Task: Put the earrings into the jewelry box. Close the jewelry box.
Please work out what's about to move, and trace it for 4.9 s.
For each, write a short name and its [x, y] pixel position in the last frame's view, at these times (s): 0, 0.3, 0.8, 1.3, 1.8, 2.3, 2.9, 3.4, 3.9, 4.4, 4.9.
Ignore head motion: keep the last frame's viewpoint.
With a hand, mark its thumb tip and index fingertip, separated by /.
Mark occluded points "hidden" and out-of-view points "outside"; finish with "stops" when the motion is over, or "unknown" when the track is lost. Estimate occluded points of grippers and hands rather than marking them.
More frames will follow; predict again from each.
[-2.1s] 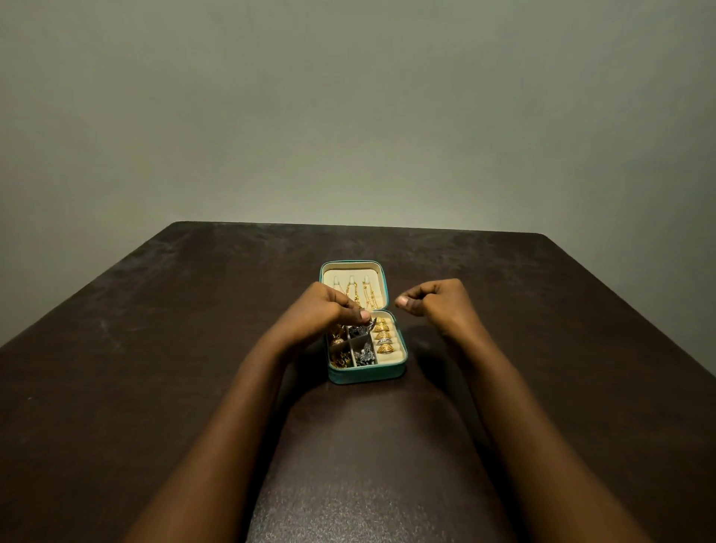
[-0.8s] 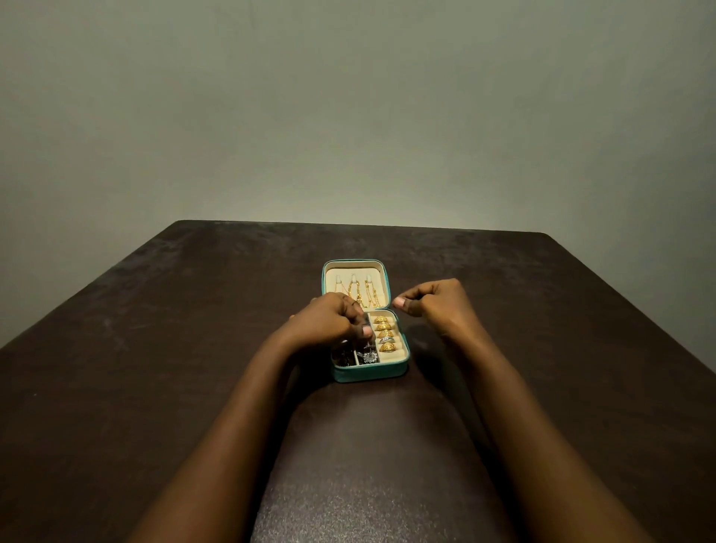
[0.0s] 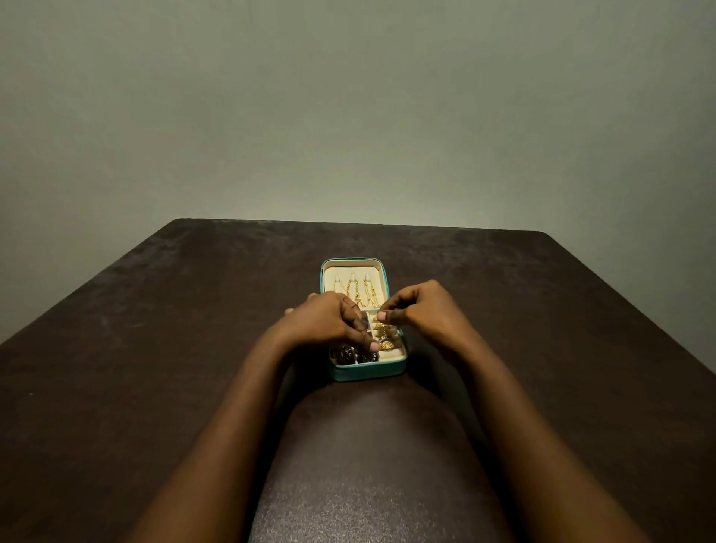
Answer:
left hand: [382, 350]/[376, 342] [366, 351]/[365, 348] [348, 306]/[350, 300] [326, 295]/[325, 295] [329, 297]/[332, 272] [334, 283]/[340, 273] [322, 333]/[344, 299] [308, 329]/[342, 305] [332, 327]/[355, 317] [326, 314]/[355, 310] [324, 307]/[327, 315]
right hand: [379, 316]/[377, 310] [381, 314]/[379, 309] [388, 300]/[386, 298] [393, 293]/[395, 283] [391, 291]/[392, 285] [396, 295]/[392, 274] [404, 327]/[397, 302] [417, 337]/[402, 322] [388, 316]/[385, 307] [359, 319]/[363, 305] [361, 320]/[364, 306]

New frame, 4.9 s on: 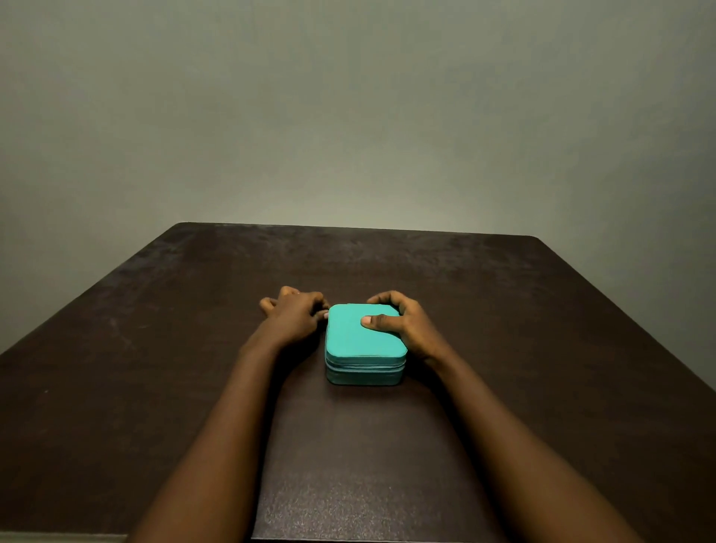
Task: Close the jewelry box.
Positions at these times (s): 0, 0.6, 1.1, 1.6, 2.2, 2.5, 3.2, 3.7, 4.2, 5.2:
left hand: [325, 309]/[328, 316] [319, 321]/[313, 328] [317, 358]/[307, 367] [360, 371]/[357, 378] [350, 323]/[353, 307] [356, 324]/[357, 307] [362, 333]/[354, 306] [359, 335]/[356, 306] [358, 336]/[354, 309] [360, 336]/[335, 296]
right hand: [361, 321]/[364, 307] [361, 320]/[367, 305] [361, 319]/[369, 306] [361, 320]/[369, 306] [404, 290]/[404, 289] [371, 370]/[376, 372] [367, 373]/[370, 371] [411, 372]/[412, 361] [423, 343]/[425, 338] [396, 306]/[392, 305]

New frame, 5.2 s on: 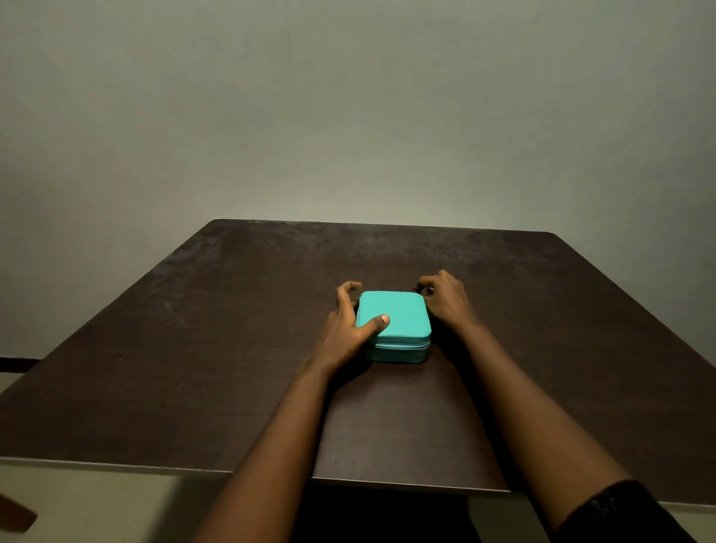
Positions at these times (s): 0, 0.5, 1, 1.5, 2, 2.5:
turquoise jewelry box: [394, 326] [394, 326] [395, 325] [395, 299] [384, 273] [384, 269]
left hand: [388, 317]/[364, 282] [389, 317]/[365, 284] [365, 305]/[372, 311] [376, 289]/[379, 296] unknown
right hand: [418, 294]/[415, 294] [419, 296]/[413, 292] [438, 306]/[430, 312] [422, 286]/[419, 294] [406, 261]/[403, 269] [405, 256]/[405, 267]

